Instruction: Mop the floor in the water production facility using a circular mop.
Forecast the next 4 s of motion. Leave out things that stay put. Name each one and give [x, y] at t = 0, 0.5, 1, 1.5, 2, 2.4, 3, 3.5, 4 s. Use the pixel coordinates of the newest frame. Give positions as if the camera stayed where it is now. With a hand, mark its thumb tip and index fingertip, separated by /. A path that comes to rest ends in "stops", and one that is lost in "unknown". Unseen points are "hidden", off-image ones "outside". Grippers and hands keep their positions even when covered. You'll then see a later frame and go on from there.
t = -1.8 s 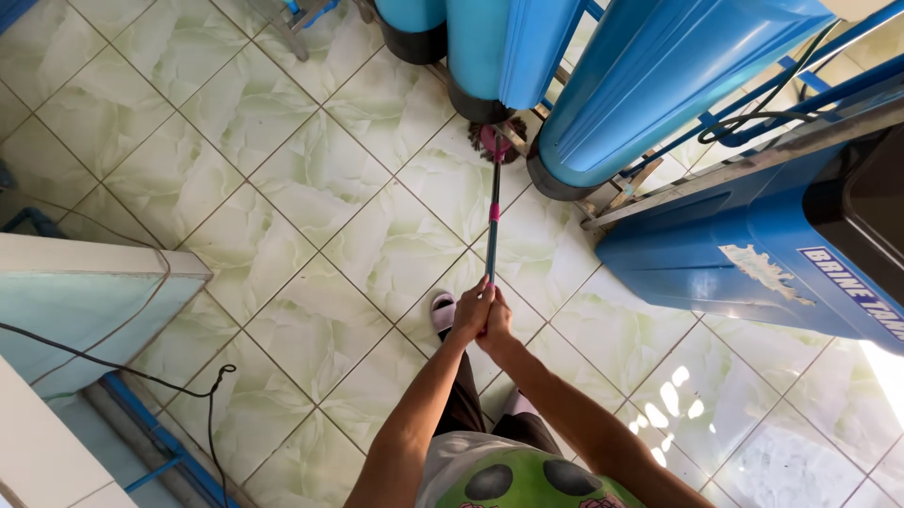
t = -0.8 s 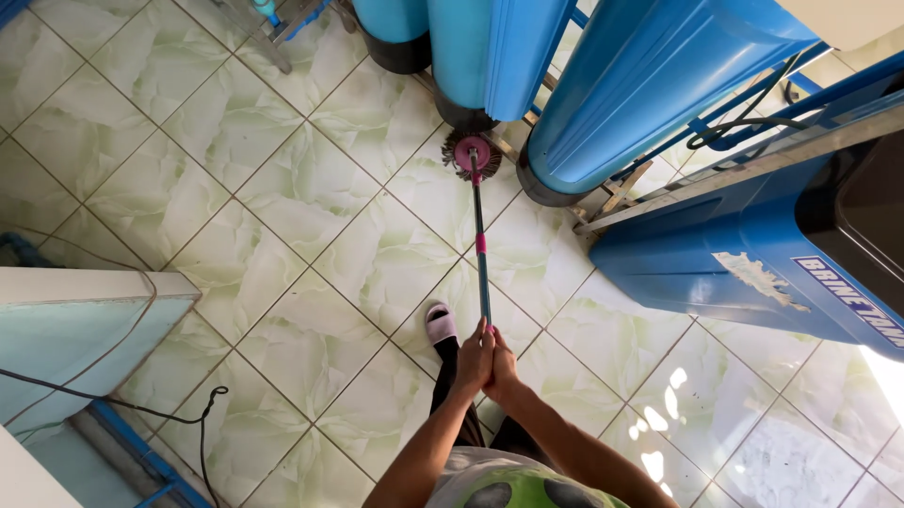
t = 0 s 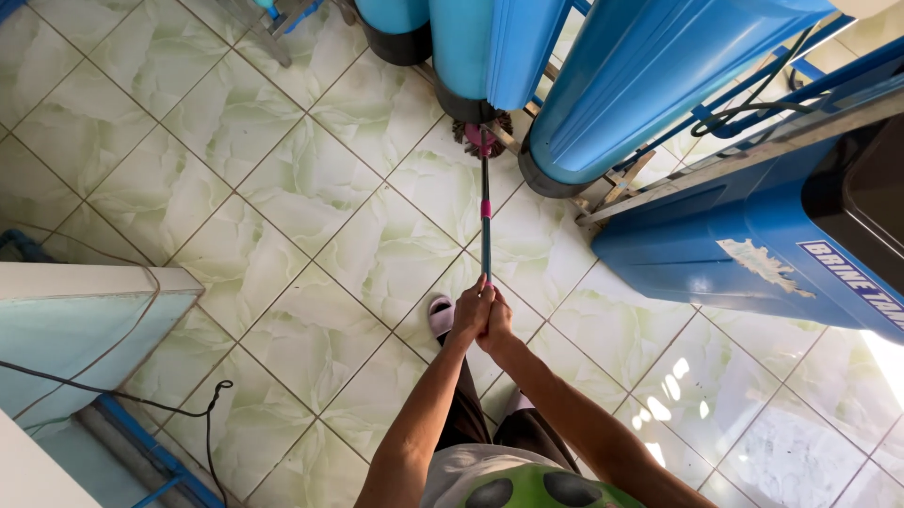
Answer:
circular mop with pink head: [486, 210] [490, 222] [492, 234] [495, 242] [501, 251] [512, 240] [531, 293] [546, 313] [562, 334]
left hand: [490, 289]/[485, 277] [491, 301]/[486, 288] [490, 318]/[487, 305] [495, 330]/[492, 316] [504, 338]/[498, 324] [519, 320]/[510, 302] [543, 366]/[534, 351] [559, 387]/[547, 367] [569, 416]/[557, 391]
right hand: [492, 297]/[487, 283] [494, 308]/[486, 297] [494, 325]/[489, 313] [499, 336]/[492, 324] [508, 340]/[492, 339] [518, 322]/[508, 323] [537, 360]/[533, 369] [550, 380]/[547, 383] [560, 408]/[555, 403]

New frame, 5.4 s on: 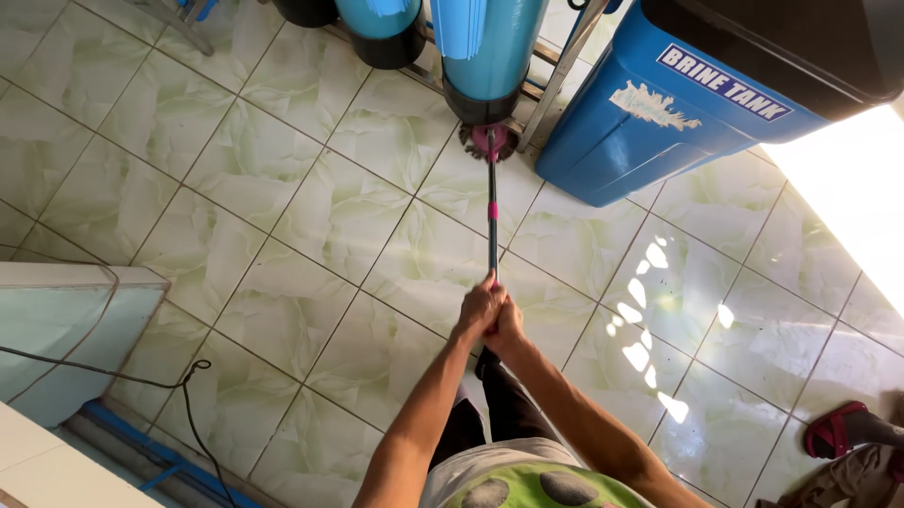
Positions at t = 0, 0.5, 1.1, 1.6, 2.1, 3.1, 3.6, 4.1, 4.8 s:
circular mop with pink head: [493, 212] [488, 199] [455, 193] [457, 233] [424, 180] [338, 61] [384, 130] [379, 116] [251, 13]
left hand: [503, 286]/[492, 268] [490, 269]/[486, 259] [476, 262]/[482, 266] [511, 294]/[521, 300] [468, 228]/[474, 238] [379, 107]/[385, 107] [447, 173]/[453, 177] [434, 156]/[438, 156] [307, 71]/[305, 70]
right hand: [500, 288]/[493, 292] [492, 269]/[485, 269] [481, 265]/[477, 268] [514, 309]/[509, 292] [468, 240]/[462, 229] [383, 113]/[376, 103] [448, 172]/[446, 174] [441, 157]/[431, 154] [289, 56]/[287, 52]

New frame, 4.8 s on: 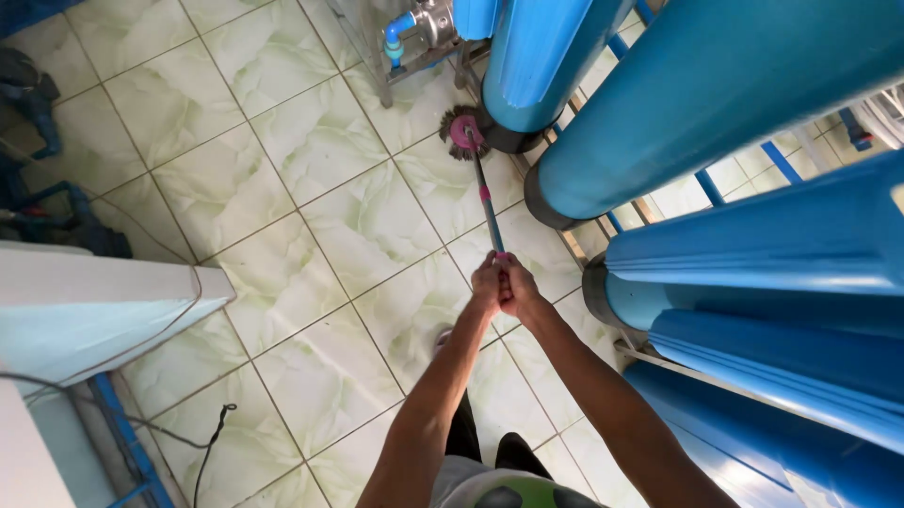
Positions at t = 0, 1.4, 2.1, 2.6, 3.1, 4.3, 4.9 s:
circular mop with pink head: [483, 193] [505, 277] [448, 156] [487, 247] [513, 306] [440, 211] [449, 320]
left hand: [500, 263]/[495, 250] [503, 350]/[502, 366] [445, 225]/[442, 218] [478, 324]/[477, 308] [494, 389]/[495, 411] [453, 285]/[456, 287] [479, 374]/[479, 384]
right hand: [500, 258]/[501, 257] [505, 358]/[499, 375] [454, 228]/[445, 234] [487, 335]/[480, 327] [504, 398]/[495, 412] [454, 290]/[449, 312] [477, 389]/[476, 401]

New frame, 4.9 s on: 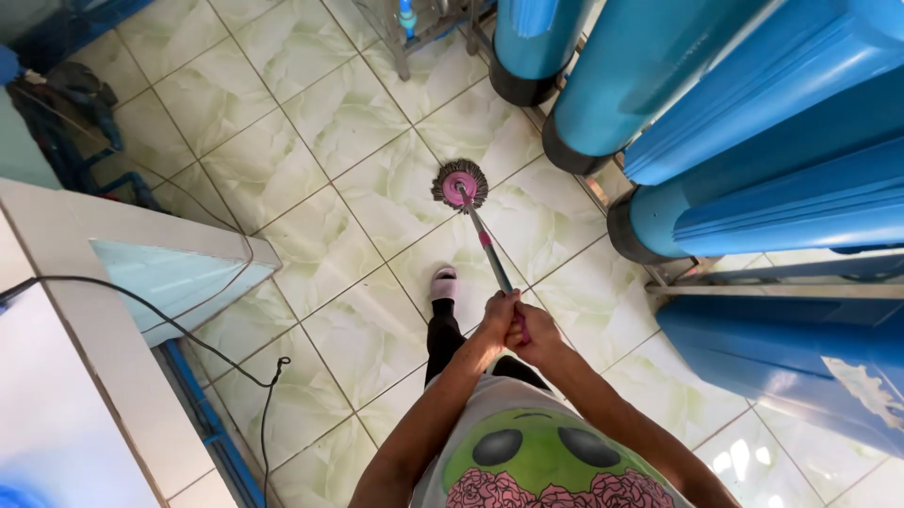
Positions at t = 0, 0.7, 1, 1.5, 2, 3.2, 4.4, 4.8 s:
circular mop with pink head: [484, 238] [453, 115] [452, 88] [464, 184] [456, 161] [427, 117] [443, 101] [443, 120]
left hand: [516, 287]/[517, 298] [477, 167]/[472, 173] [472, 144]/[466, 152] [485, 244]/[480, 244] [472, 215]/[474, 220] [431, 178]/[433, 181] [433, 169]/[431, 164] [430, 188]/[430, 190]
right hand: [515, 300]/[516, 307] [470, 173]/[469, 170] [462, 147]/[462, 140] [481, 253]/[476, 248] [473, 215]/[467, 220] [434, 183]/[436, 179] [432, 172]/[428, 163] [423, 193]/[415, 184]

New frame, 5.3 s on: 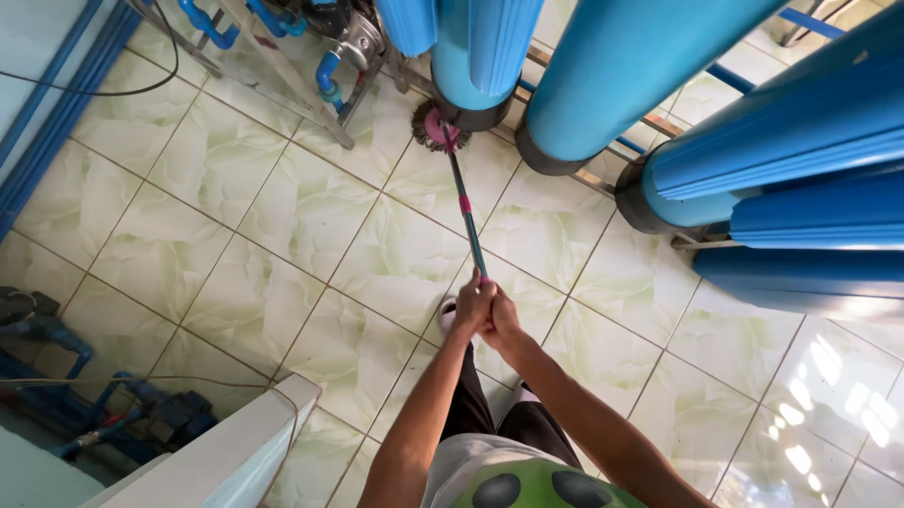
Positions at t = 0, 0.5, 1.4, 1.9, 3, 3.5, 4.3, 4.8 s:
circular mop with pink head: [465, 205] [494, 222] [537, 277] [559, 294] [598, 296] [624, 331] [672, 340] [697, 370]
left hand: [491, 284]/[476, 266] [511, 301]/[497, 283] [556, 367]/[536, 338] [564, 365]/[556, 366] [595, 372]/[585, 363] [618, 411]/[606, 406] [668, 416]/[651, 394] [687, 456]/[668, 421]
right hand: [491, 288]/[481, 279] [508, 307]/[500, 297] [548, 372]/[541, 364] [548, 358]/[545, 362] [581, 373]/[579, 381] [611, 420]/[613, 419] [653, 415]/[651, 414] [687, 466]/[686, 457]

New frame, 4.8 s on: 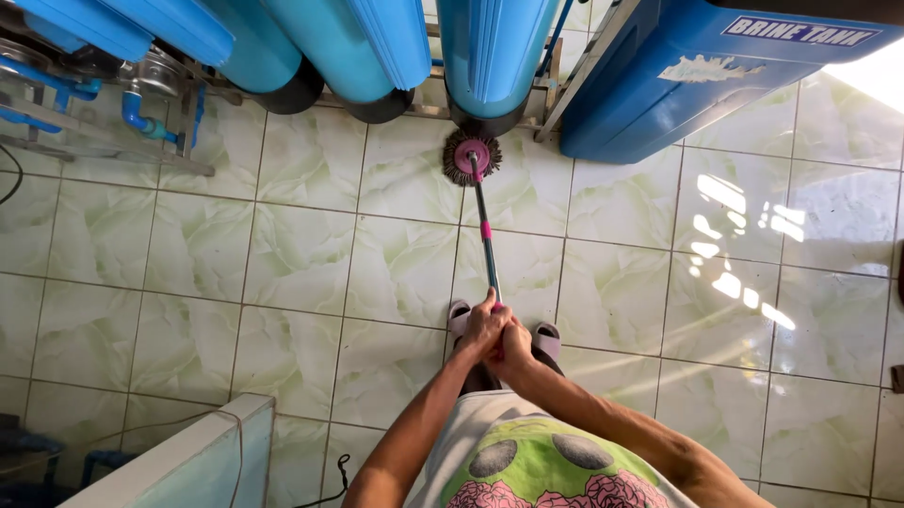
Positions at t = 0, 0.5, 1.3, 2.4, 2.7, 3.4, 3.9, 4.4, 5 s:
circular mop with pink head: [486, 230] [505, 219] [532, 230] [580, 336] [587, 285] [679, 286] [653, 269] [583, 290] [584, 248]
left hand: [507, 308]/[494, 288] [520, 291]/[512, 281] [548, 310]/[550, 302] [584, 431]/[584, 425] [590, 370]/[594, 367] [678, 364]/[672, 350] [625, 331]/[626, 316] [589, 370]/[584, 353] [605, 312]/[601, 298]
right hand: [499, 315]/[494, 308] [531, 295]/[524, 295] [530, 291]/[527, 291] [550, 391]/[543, 395] [552, 334]/[545, 338] [645, 324]/[642, 330] [605, 306]/[602, 311] [565, 343]/[569, 354] [581, 283]/[587, 301]

